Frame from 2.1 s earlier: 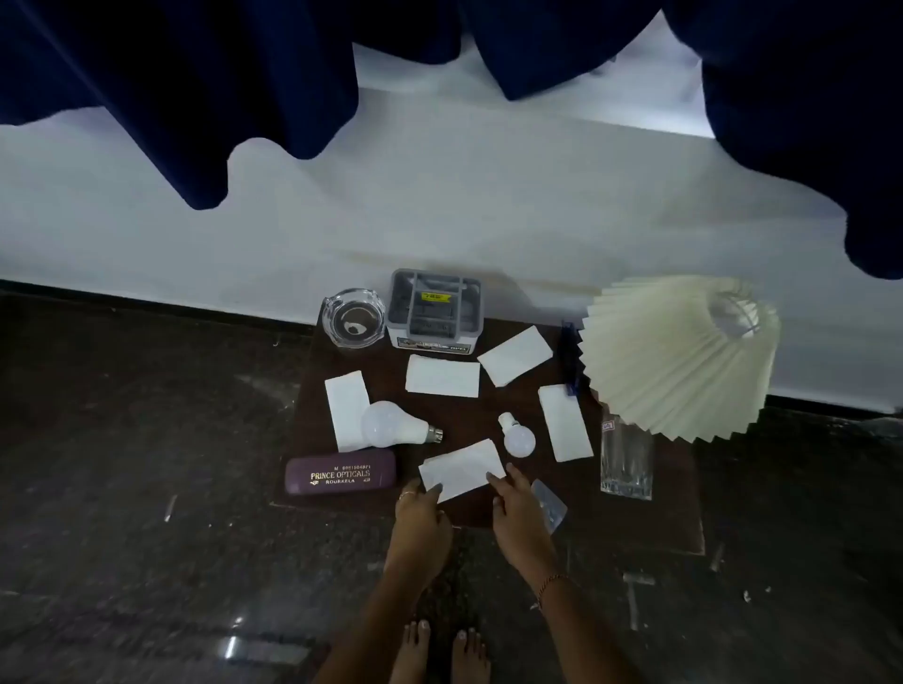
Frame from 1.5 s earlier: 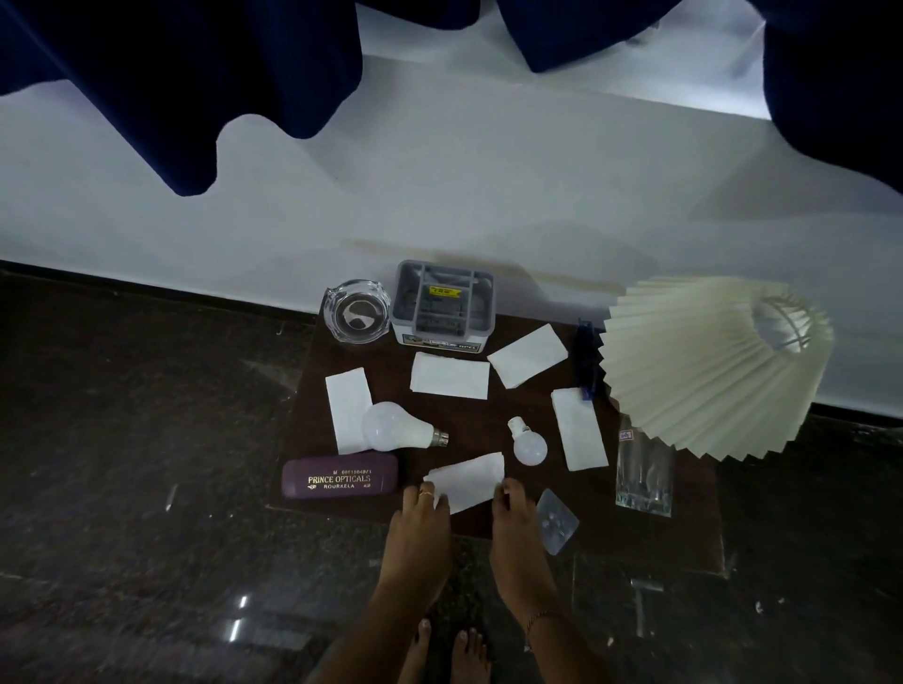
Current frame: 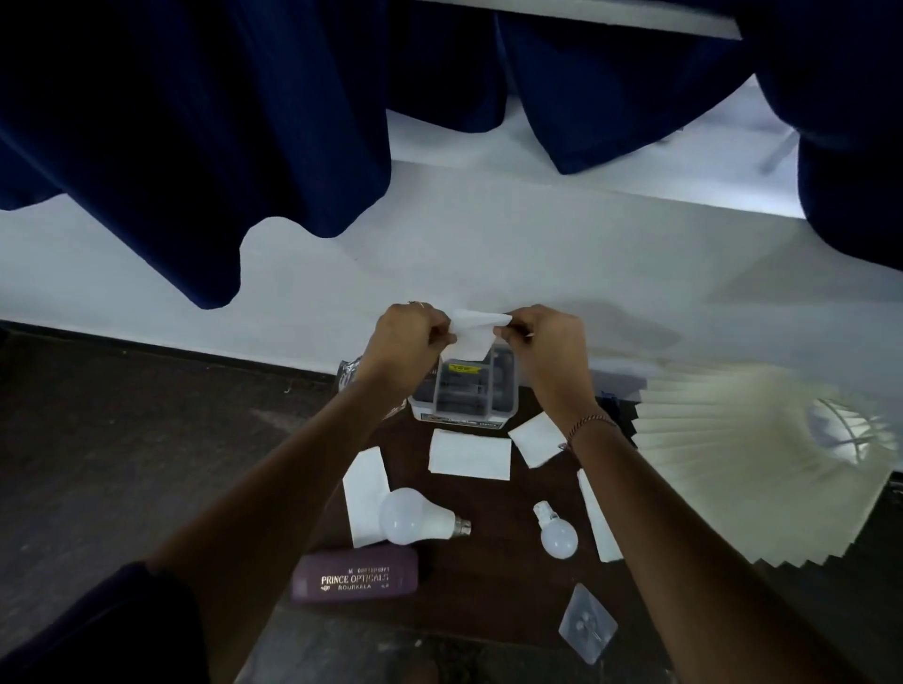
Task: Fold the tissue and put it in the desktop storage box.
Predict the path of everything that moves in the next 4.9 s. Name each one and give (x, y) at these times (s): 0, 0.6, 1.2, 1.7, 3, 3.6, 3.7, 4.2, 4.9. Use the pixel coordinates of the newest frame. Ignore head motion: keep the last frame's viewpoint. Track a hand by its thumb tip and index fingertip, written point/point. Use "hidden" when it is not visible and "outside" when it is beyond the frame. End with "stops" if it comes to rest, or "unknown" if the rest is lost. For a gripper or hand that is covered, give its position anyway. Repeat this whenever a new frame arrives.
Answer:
white folded tissue: (473, 333) (474, 345) (465, 354) stops
white folded tissue: (470, 456) (470, 456) (470, 456) (468, 453) (527, 408) (516, 375) stops
left hand: (448, 330)/(444, 335) (448, 343)/(451, 336) (389, 421)/(413, 415) (433, 448)/(437, 437) (502, 384)/(524, 392) (499, 352)/(510, 367) (500, 351)/(511, 367) (494, 393)/(505, 403) (518, 425)/(519, 434)
right hand: (502, 322)/(501, 317) (498, 341)/(495, 332) (535, 429)/(530, 427) (507, 449)/(509, 453) (553, 394)/(523, 405) (534, 337)/(509, 369) (530, 338)/(502, 371) (586, 382)/(556, 393) (554, 439)/(549, 424)

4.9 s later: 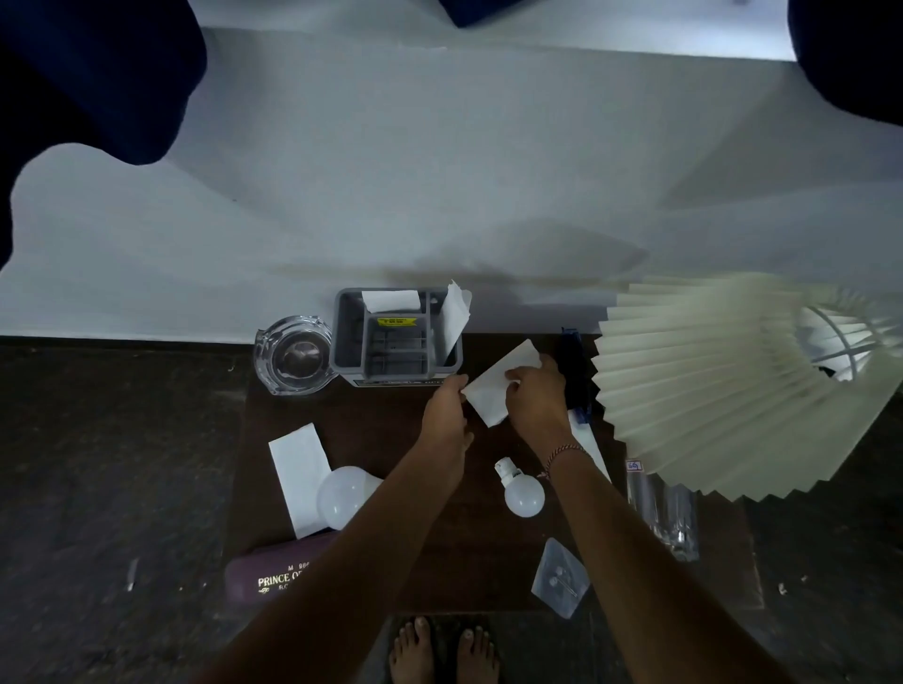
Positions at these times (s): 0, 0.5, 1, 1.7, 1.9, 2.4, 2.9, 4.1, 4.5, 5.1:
white folded tissue: (498, 382) (476, 411) (408, 409) (324, 312) (323, 317) (334, 345) (338, 322) stops
white folded tissue: (301, 478) (301, 478) (301, 478) (301, 478) (301, 478) (301, 478) (301, 478) (263, 475) (259, 462) (369, 375)
left hand: (467, 379)/(472, 387) (456, 411)/(448, 390) (426, 392)/(413, 374) (313, 311)/(351, 310) (292, 300)/(339, 298) (306, 303)/(349, 322) (287, 322)/(322, 316) (239, 442)/(269, 435) (235, 428)/(255, 415) (367, 364)/(352, 352)
right hand: (513, 387)/(508, 371) (509, 408)/(497, 373) (445, 395)/(427, 361) (366, 250)/(318, 305) (368, 243)/(295, 302) (360, 261)/(319, 309) (389, 261)/(357, 301) (267, 391)/(265, 430) (253, 444)/(258, 400) (381, 366)/(383, 301)

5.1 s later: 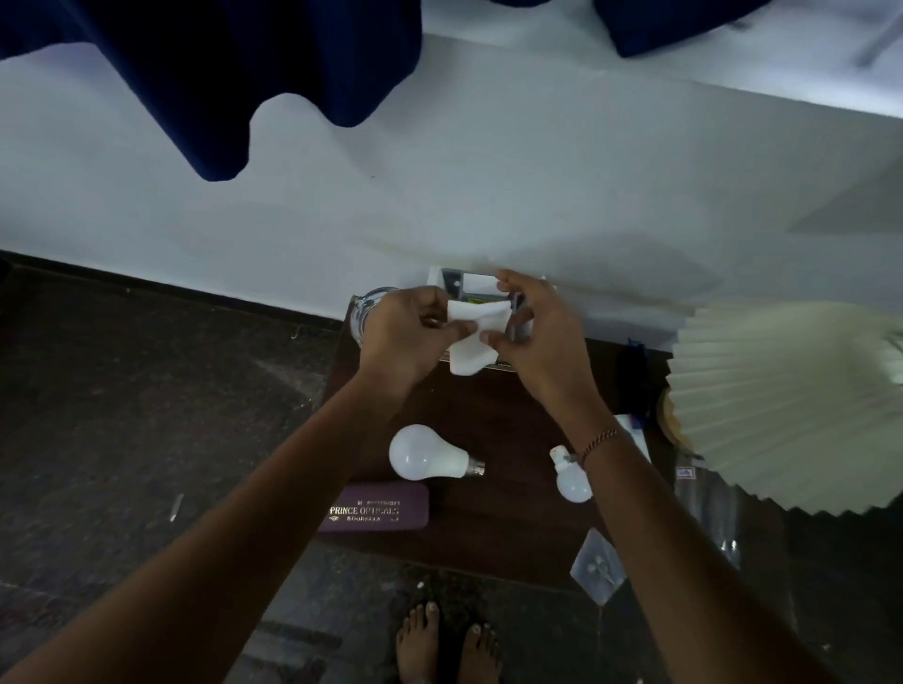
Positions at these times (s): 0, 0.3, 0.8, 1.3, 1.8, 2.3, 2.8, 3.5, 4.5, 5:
white folded tissue: (476, 334) (492, 294) (485, 308) (484, 297) stops
white folded tissue: (635, 434) (635, 434) (635, 434) (635, 434) (622, 440) (616, 437) (602, 430) (535, 367) (488, 320) (478, 328)
left hand: (475, 325)/(462, 314) (485, 293)/(484, 282) (469, 301)/(476, 281) (492, 323)/(502, 313) (581, 405)/(592, 419) (604, 419)/(606, 431) (599, 423)/(593, 428) (527, 347)/(535, 332) (457, 299)/(486, 279) (450, 309)/(474, 291)
right hand: (484, 330)/(496, 276) (502, 286)/(501, 274) (506, 304)/(500, 288) (549, 339)/(541, 325) (632, 450)/(620, 441) (609, 460)/(598, 450) (600, 453)/(589, 433) (555, 373)/(562, 343) (499, 293)/(493, 288) (490, 310)/(484, 299)

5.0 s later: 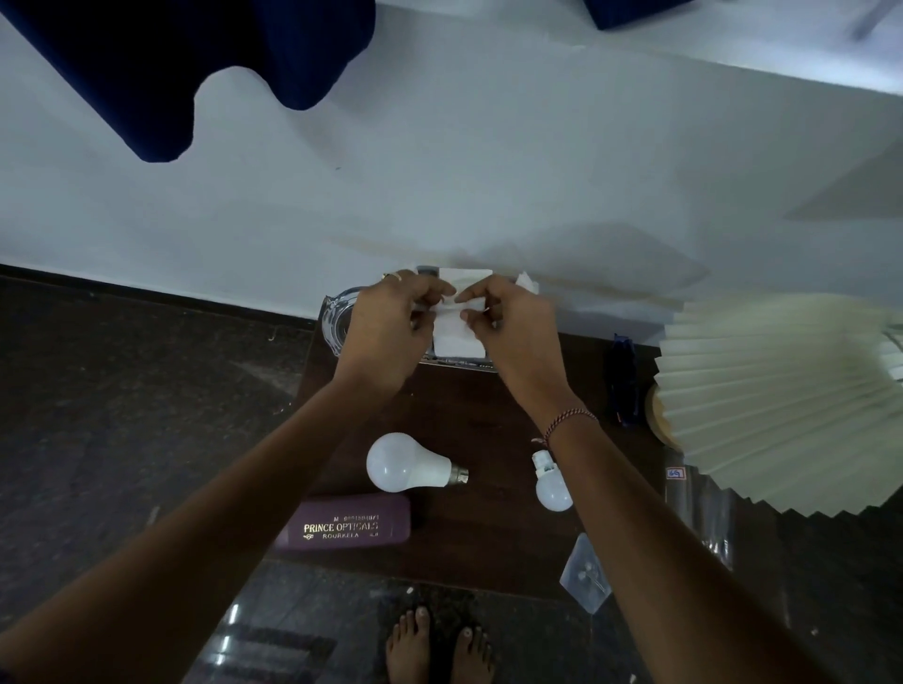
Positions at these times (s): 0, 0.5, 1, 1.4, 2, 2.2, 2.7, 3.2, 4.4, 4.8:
white folded tissue: (464, 285) (464, 285) (464, 285) (464, 285) (464, 316) (467, 308) (463, 325) stops
white folded tissue: (457, 330) (460, 310) (464, 326) (461, 337) (460, 342) (460, 342) (460, 342) (460, 342) (460, 355) (461, 356)
left hand: (425, 311)/(450, 290) (447, 323)/(448, 289) (444, 328)/(443, 326) (447, 329)/(453, 303) (442, 339)/(453, 304) (446, 338)/(450, 296) (440, 341)/(442, 296) (428, 348)/(431, 312) (443, 373)/(432, 349) (432, 358)/(430, 334)
right hand: (469, 310)/(462, 300) (484, 297)/(472, 291) (482, 320)/(473, 309) (465, 331)/(470, 304) (505, 299)/(491, 283) (517, 290)/(504, 275) (501, 303)/(482, 295) (508, 317)/(494, 290) (480, 350)/(485, 341) (479, 354)/(483, 334)

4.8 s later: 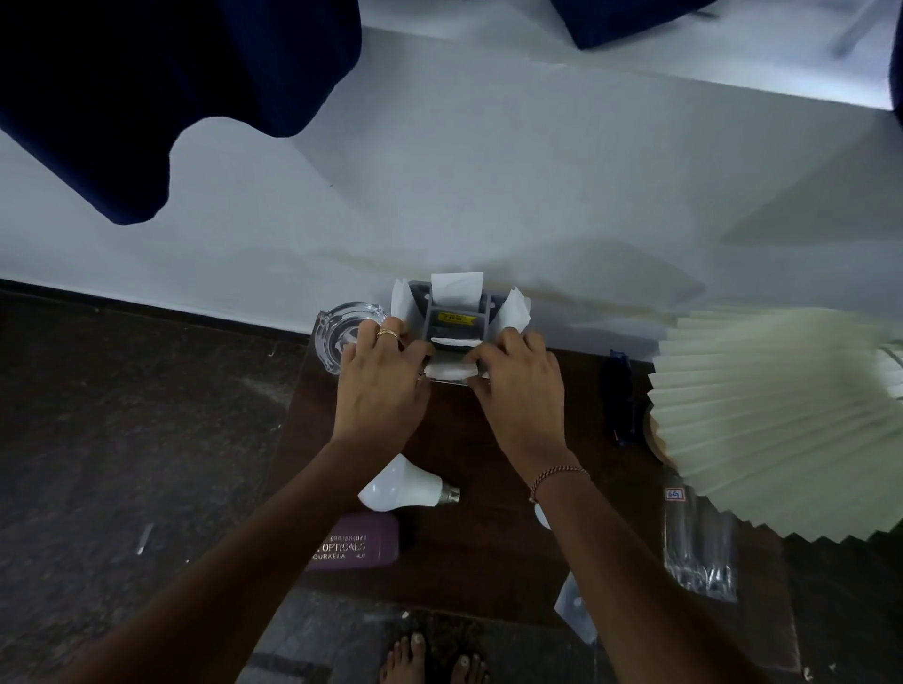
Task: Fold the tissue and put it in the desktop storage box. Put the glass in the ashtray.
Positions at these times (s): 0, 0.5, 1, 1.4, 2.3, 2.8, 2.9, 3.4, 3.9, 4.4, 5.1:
clear drinking glass: (700, 542) (700, 542) (700, 542) (700, 542) (700, 542) (708, 550) (708, 550) (664, 589) (461, 494) (317, 347) (350, 306)
left hand: (421, 373)/(421, 349) (407, 414)/(408, 382) (363, 458)/(361, 429) (389, 467)/(392, 434) (680, 548)/(679, 503) (697, 515)/(729, 549) (701, 519)/(729, 552) (642, 595)/(672, 615) (405, 479)/(434, 497) (280, 337)/(276, 372) (321, 309)/(313, 316)
right hand: (470, 369)/(474, 349) (488, 413)/(490, 382) (498, 489)/(498, 468) (505, 529)/(506, 508) (760, 580)/(765, 565) (713, 546)/(719, 546) (707, 546)/(714, 542) (682, 624)/(685, 592) (474, 550)/(481, 482) (278, 349)/(307, 331) (360, 288)/(371, 280)

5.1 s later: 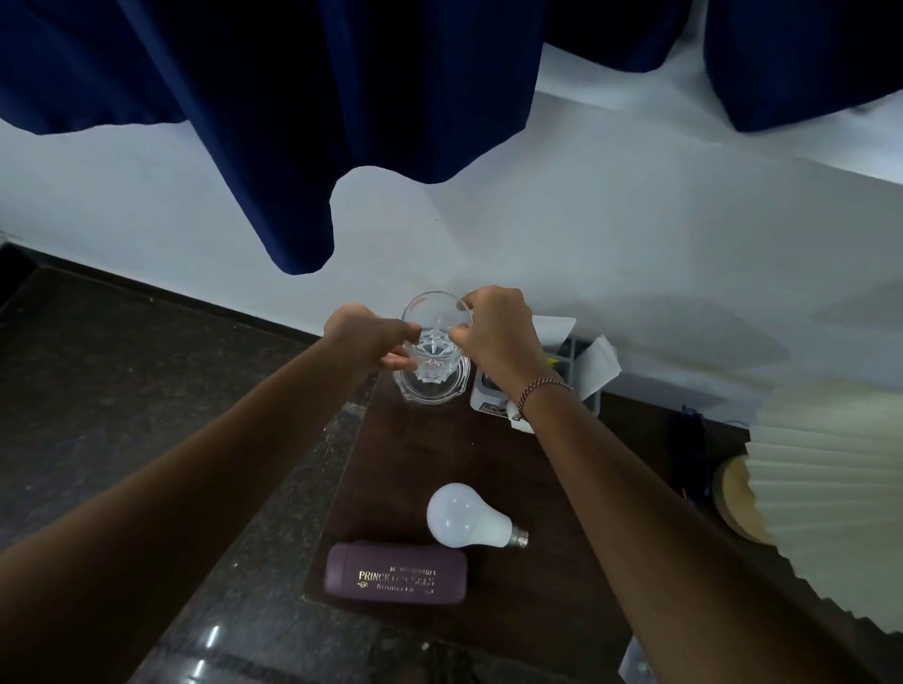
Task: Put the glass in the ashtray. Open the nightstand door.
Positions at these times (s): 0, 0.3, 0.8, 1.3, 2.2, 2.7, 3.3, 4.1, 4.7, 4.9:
left hand: (421, 339)/(405, 344) (421, 346)/(403, 349) (416, 339)/(403, 345) (428, 391)/(439, 420) outside outside outside outside outside outside
right hand: (458, 322)/(466, 315) (454, 329)/(463, 318) (458, 328)/(466, 331) (506, 369)/(507, 332) outside outside outside outside outside outside

